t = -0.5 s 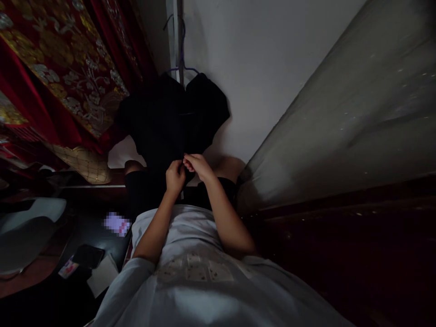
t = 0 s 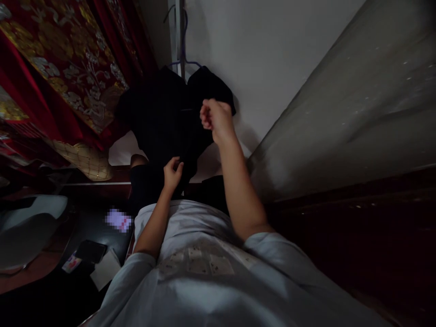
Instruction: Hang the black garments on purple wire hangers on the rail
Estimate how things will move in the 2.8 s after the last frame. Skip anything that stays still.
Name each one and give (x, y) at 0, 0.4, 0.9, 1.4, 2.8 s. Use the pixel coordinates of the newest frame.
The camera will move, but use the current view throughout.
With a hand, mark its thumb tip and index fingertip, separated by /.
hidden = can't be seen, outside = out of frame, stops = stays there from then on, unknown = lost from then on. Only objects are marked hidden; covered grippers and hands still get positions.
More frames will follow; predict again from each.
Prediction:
black shirt: (174, 118) (174, 116) (176, 116) (173, 121) (183, 123)
left hand: (182, 164)/(182, 161) (184, 162)/(184, 159) (182, 158)/(183, 156) (181, 158)/(182, 160) (136, 136)/(144, 144)
right hand: (202, 104)/(202, 116) (184, 151)/(188, 158) (183, 156)/(184, 160) (193, 90)/(190, 95) (184, 131)/(184, 139)

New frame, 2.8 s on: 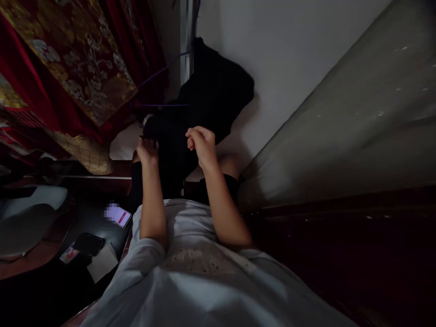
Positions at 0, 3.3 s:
purple wire hanger: (187, 64) (190, 50)
left hand: (138, 130)/(146, 138) (151, 49)/(142, 62)
right hand: (189, 127)/(188, 135) (244, 78)/(225, 89)

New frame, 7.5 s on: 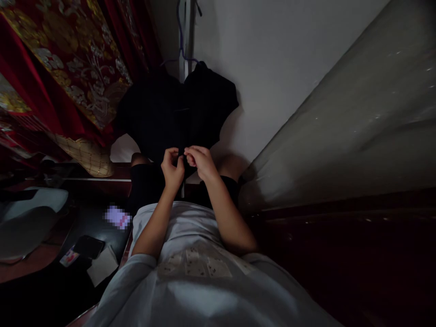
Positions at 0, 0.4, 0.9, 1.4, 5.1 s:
black shirt: (175, 114) (173, 112) (180, 121) (178, 123) (183, 127)
left hand: (181, 157)/(179, 151) (182, 148)/(180, 145) (189, 74)/(186, 77) (132, 143)/(137, 142) (140, 85)/(147, 69)
right hand: (184, 146)/(187, 153) (189, 62)/(186, 86) (189, 73)/(189, 92) (174, 130)/(178, 140) (222, 100)/(231, 111)

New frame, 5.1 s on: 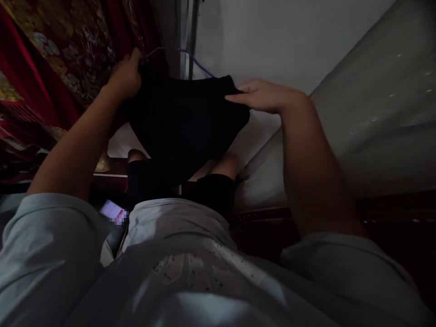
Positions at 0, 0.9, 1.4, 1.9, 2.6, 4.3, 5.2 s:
black shirt: (183, 123) (186, 113) (200, 100) (179, 117) (177, 169) (191, 117) (191, 119)
purple wire hanger: (177, 59) (176, 52) (186, 35) (146, 68) (181, 99) (206, 38) (190, 44)
left hand: (140, 78)/(147, 61) (150, 64)/(154, 58) (158, 60)/(162, 60) (146, 67)/(147, 72) (195, 114)/(191, 114) (180, 108)/(169, 89) (184, 112)/(171, 107)

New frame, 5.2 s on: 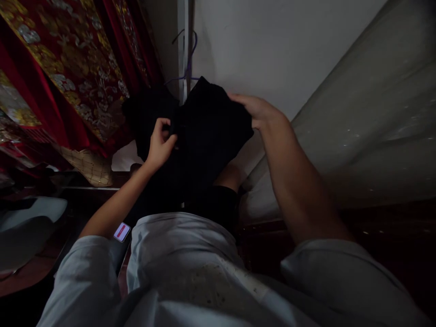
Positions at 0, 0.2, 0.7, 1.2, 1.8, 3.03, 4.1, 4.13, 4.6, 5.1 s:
black shirt: (189, 136) (187, 133) (177, 127) (182, 125) (179, 129) (189, 137) (186, 163) (186, 162) (189, 146) (192, 148)
purple wire hanger: (185, 81) (189, 89) (189, 89) (189, 89) (189, 89) (189, 89) (189, 89) (189, 89) (213, 85) (218, 82)
left hand: (183, 131)/(171, 126) (188, 137)/(178, 130) (173, 154)/(165, 148) (184, 170)/(182, 162) (181, 172)/(182, 171) (153, 154)/(156, 155) (181, 174)/(176, 176) (180, 177)/(174, 179) (160, 143)/(152, 145) (158, 137)/(152, 138)
right hand: (227, 96)/(220, 107) (223, 107)/(229, 96) (183, 163)/(187, 175) (182, 160)/(186, 172) (193, 117)/(192, 128) (183, 144)/(184, 153) (180, 127)/(175, 114) (181, 126)/(178, 113) (213, 107)/(226, 116) (223, 112)/(232, 116)

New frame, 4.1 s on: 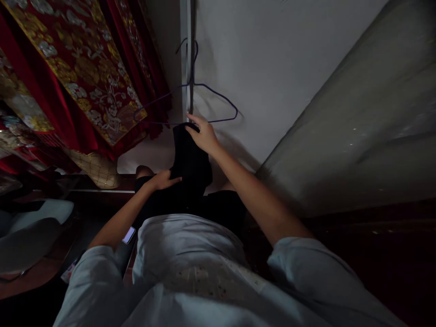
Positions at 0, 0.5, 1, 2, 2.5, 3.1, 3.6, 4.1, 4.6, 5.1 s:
black shirt: (191, 163) (193, 147) (196, 150) (206, 127) (199, 140) (196, 130) (204, 114) (163, 169) (180, 130) (184, 111)
purple wire hanger: (191, 95) (217, 89) (222, 86) (204, 82) (193, 96) (193, 86) (197, 47) (148, 136) (166, 82) (187, 53)
left hand: (185, 178)/(179, 181) (165, 145)/(157, 147) (163, 139)/(157, 140) (169, 105)/(172, 109) (162, 111)/(165, 97) (159, 105)/(157, 106) (179, 68)/(180, 70) (149, 145)/(158, 141) (147, 91)/(142, 77) (176, 140)/(181, 121)
right hand: (185, 128)/(182, 116) (216, 110)/(230, 118) (226, 114)/(236, 118) (272, 83)/(281, 70) unknown

